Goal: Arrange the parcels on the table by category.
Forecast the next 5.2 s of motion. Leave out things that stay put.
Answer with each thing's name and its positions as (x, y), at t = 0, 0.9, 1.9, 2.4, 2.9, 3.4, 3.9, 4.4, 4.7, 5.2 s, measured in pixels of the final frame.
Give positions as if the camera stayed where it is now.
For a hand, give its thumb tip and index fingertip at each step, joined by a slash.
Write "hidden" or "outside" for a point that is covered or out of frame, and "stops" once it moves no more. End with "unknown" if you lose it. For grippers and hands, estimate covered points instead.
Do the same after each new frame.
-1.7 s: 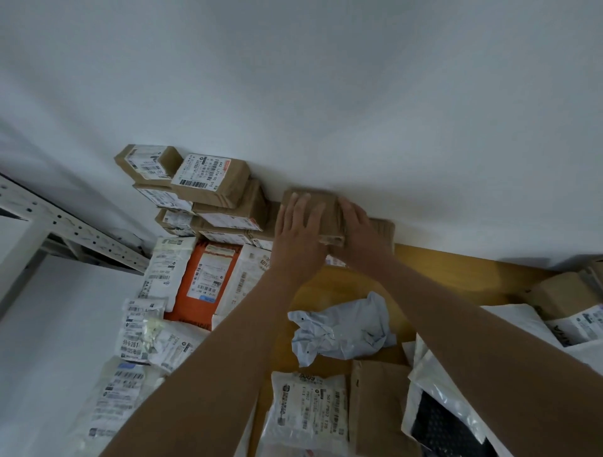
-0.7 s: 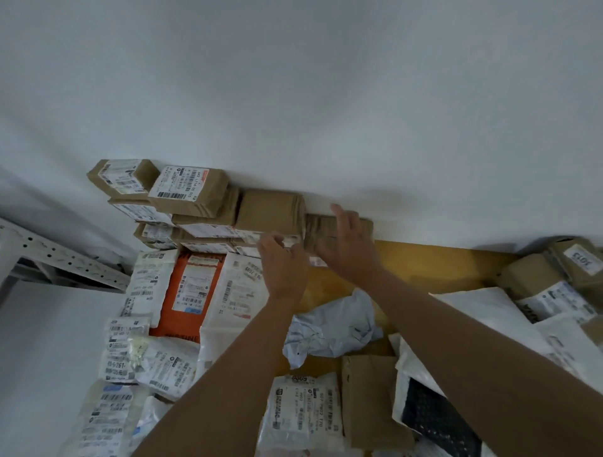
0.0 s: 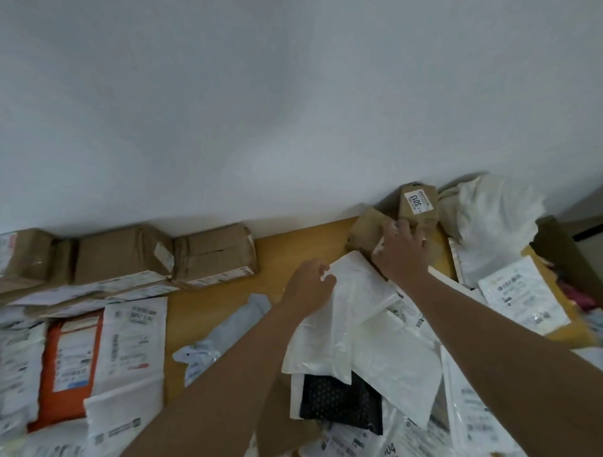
BAHA cardboard box: (386, 240) (211, 214) (187, 234) (200, 234) stops
small cardboard box with 3013 sticker: (417, 207) (417, 207) (417, 207) (397, 221) (319, 195) (140, 217) (84, 233) (91, 240) stops
large worn cardboard box: (283, 419) (283, 419) (283, 419) (283, 419) (283, 419) (283, 419) (283, 419) (283, 419) (283, 419) (258, 399)
white bubble mailer marked 1004: (320, 332) (305, 324) (305, 324) (305, 324) (305, 324) (305, 324) (296, 318) (288, 312) (284, 309) (295, 293)
black bubble mailer: (342, 400) (342, 400) (342, 400) (342, 400) (342, 400) (342, 400) (342, 400) (342, 400) (342, 400) (320, 375)
cream padded envelope: (398, 364) (398, 364) (398, 364) (398, 364) (398, 364) (398, 364) (398, 364) (398, 364) (398, 364) (382, 344)
left hand: (331, 274)/(328, 267) (202, 265)/(205, 265) (210, 264)/(215, 261) (282, 257)/(288, 264) (251, 214)/(257, 208) (90, 238)/(91, 217) (26, 257)/(55, 244) (44, 287)/outside (129, 327)/(111, 297) (305, 419)/(275, 362)
right hand: (383, 250)/(389, 229) (227, 236)/(213, 182) (271, 221)/(282, 207) (380, 225)/(407, 199) (311, 222)/(331, 146) (160, 266)/(168, 167) (85, 269)/(102, 207) (119, 282)/(151, 215) (231, 319)/(249, 278) (327, 409)/(338, 371)

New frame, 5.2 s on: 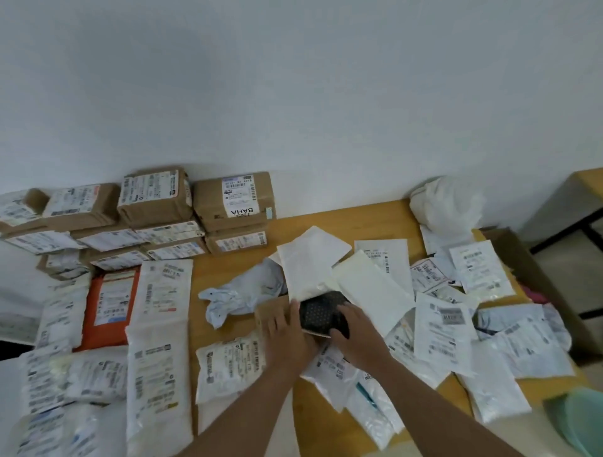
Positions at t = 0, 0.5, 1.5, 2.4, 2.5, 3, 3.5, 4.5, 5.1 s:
BAHA cardboard box: (235, 200) (235, 200) (235, 200) (239, 198) (241, 197) (253, 205) (243, 209) (245, 217) (245, 217)
large worn cardboard box: (278, 325) (284, 325) (258, 258) (214, 262) (216, 261) (216, 268) (218, 283) (261, 195) (255, 195)
square white labeled envelope: (314, 332) (305, 315) stops
cream padded envelope: (373, 291) (368, 271) stops
left hand: (317, 328)/(292, 298) (320, 335)/(267, 310) (242, 253)/(253, 272) (193, 256)/(217, 258) (192, 253)/(218, 257) (193, 259)/(220, 260) (195, 276)/(221, 275) (268, 218)/(252, 181) (232, 206)/(213, 192)
right hand: (332, 330)/(339, 309) (372, 339)/(378, 330) (264, 261)/(273, 236) (254, 188)/(255, 207) (259, 188)/(257, 205) (276, 216)/(290, 179) (269, 232)/(281, 185) (305, 169)/(271, 186) (288, 158)/(276, 181)

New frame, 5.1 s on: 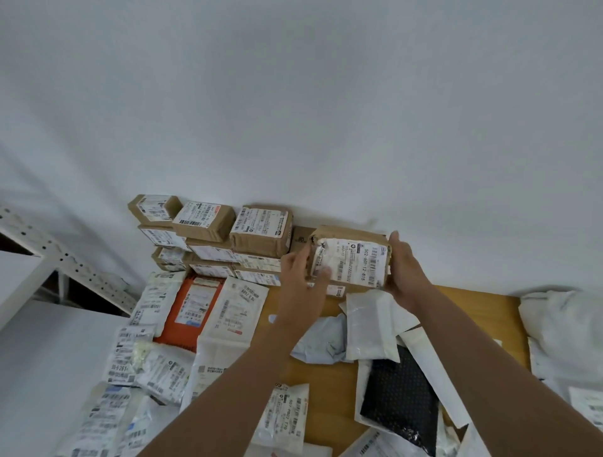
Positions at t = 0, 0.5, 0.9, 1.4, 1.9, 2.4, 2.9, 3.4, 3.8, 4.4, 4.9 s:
large worn cardboard box: (350, 257) (333, 231) (325, 226) (322, 231) stops
black bubble mailer: (400, 398) (400, 398) (400, 398) (400, 398) (400, 398) (392, 386) (387, 383) (393, 391) stops
square white labeled envelope: (363, 392) (363, 392) (363, 392) (363, 392) (363, 392) (358, 380) (385, 378) (391, 388) stops
white mailer with gray barcode sticker: (522, 455) (522, 455) (522, 455) (522, 455) (522, 455) (522, 455) outside (481, 428) stops
left hand: (327, 266)/(311, 245) (306, 223)/(304, 216) (302, 226)/(296, 211) (305, 280)/(303, 283) (316, 301)/(310, 291) (371, 419)/(364, 388) (421, 451)/(408, 406) outside/(434, 445) outside/(345, 429) outside outside
right hand: (394, 231)/(373, 247) (355, 216)/(354, 234) (344, 220)/(348, 225) (370, 288)/(381, 280) (361, 320)/(372, 312) (388, 407)/(419, 390) outside outside outside outside/(297, 435) outside

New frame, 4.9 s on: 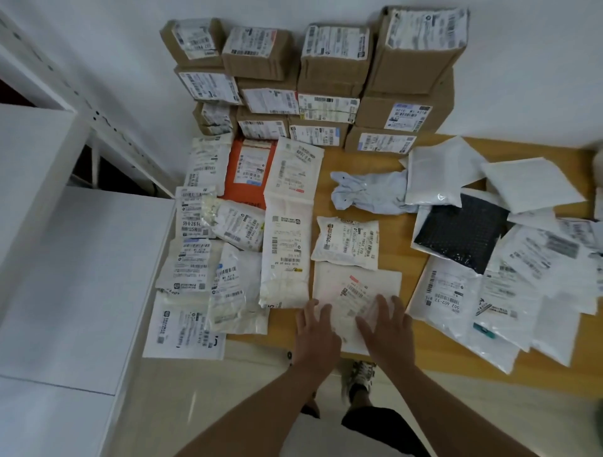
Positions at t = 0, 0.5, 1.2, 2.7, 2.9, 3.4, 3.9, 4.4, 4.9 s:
large flat white mailer with red-marked label: (356, 306) (347, 301) (354, 306) (330, 312) stops
left hand: (335, 330)/(330, 301) (324, 346)/(322, 319) (318, 337)/(317, 305) (314, 305)/(297, 265) (310, 282)/(306, 257) (331, 251)/(329, 230) (336, 225)/(335, 214) (309, 239)/(301, 218) (307, 247)/(298, 219)
right hand: (358, 324)/(381, 303) (346, 316)/(369, 296) (348, 320)/(372, 292) (353, 279)/(383, 263) (354, 240)/(394, 240) (361, 252)/(382, 231) (353, 247)/(362, 218) (348, 259)/(363, 217) (338, 254)/(354, 238)

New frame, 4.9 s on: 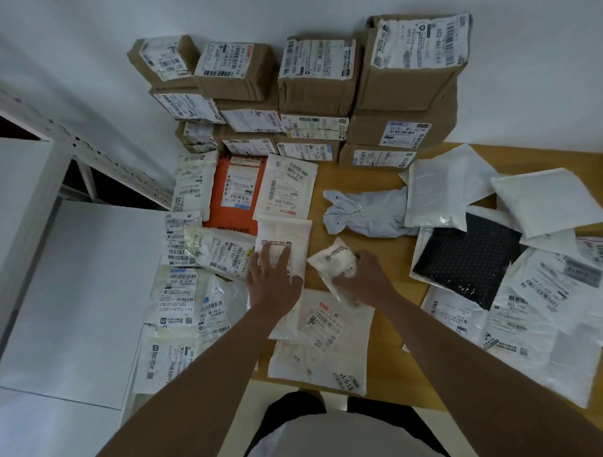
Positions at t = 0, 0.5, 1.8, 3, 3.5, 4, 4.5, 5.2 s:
crumpled gray poly bag: (367, 213) (367, 213) (345, 200) (358, 199) (337, 200) (329, 194) (326, 194) (323, 194)
white bubble mailer marked 1004: (436, 194) (436, 194) (436, 194) (436, 194) (436, 194) (436, 194) (436, 194) (436, 180)
left hand: (296, 276)/(286, 245) (289, 270)/(283, 247) (329, 196)/(325, 197) (315, 174)/(307, 190) (320, 214)/(312, 201) (309, 211)/(310, 195) (309, 213)/(306, 195) (360, 223)/(363, 211)
right hand: (328, 284)/(347, 262) (313, 277)/(329, 254) (379, 187)/(384, 194) (395, 195)/(402, 187) (336, 201)/(350, 192) (335, 195)/(348, 185) (334, 199)/(351, 188) (415, 202)/(433, 174)

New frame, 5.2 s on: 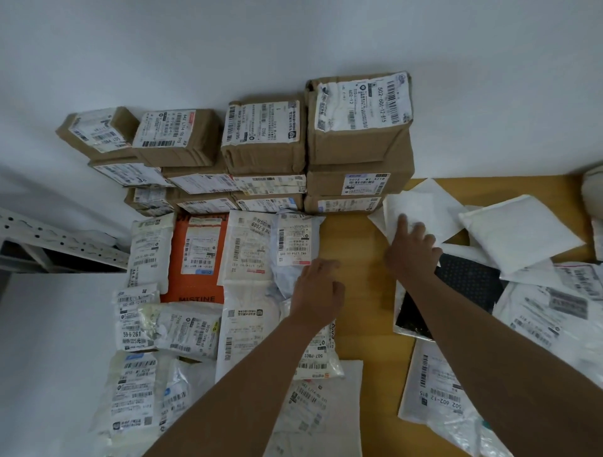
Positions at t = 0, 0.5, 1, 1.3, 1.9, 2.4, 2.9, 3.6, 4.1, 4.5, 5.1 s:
white bubble mailer marked 1004: (410, 221) (362, 260) (354, 251) (345, 251) stops
black bubble mailer: (462, 287) (462, 287) (462, 287) (462, 287) (447, 302) (478, 308) (430, 329) (391, 350) stops
square white labeled envelope: (460, 283) (460, 283) (460, 283) (460, 283) (460, 283) (502, 301) (504, 268) (444, 307) stops
white mailer with teal stripe: (502, 448) (502, 448) (502, 448) (502, 448) (502, 448) (502, 448) (502, 448) (502, 448) (535, 440) (525, 432) (536, 434)
plain white mailer with blue-marked label on one side: hidden (588, 405) (588, 405) (588, 405) (588, 405) (588, 405) (588, 405) (588, 405) outside (592, 416) outside
left hand: (336, 281)/(338, 265) (355, 272)/(336, 244) (324, 267)/(310, 248) (318, 271)/(308, 245) (466, 363)/(458, 311) (498, 358)/(475, 324) (425, 366)/(429, 360) (464, 418)/(413, 400) outside/(518, 427) outside/(525, 409) outside/(538, 413)
right hand: (391, 248)/(406, 217) (369, 289)/(376, 267) (368, 267)/(374, 240) (351, 265)/(359, 241) (500, 345)/(535, 331) (544, 351)/(527, 326) (548, 323)/(537, 300) (511, 406)/(524, 363) (554, 436)/(580, 401) outside outside

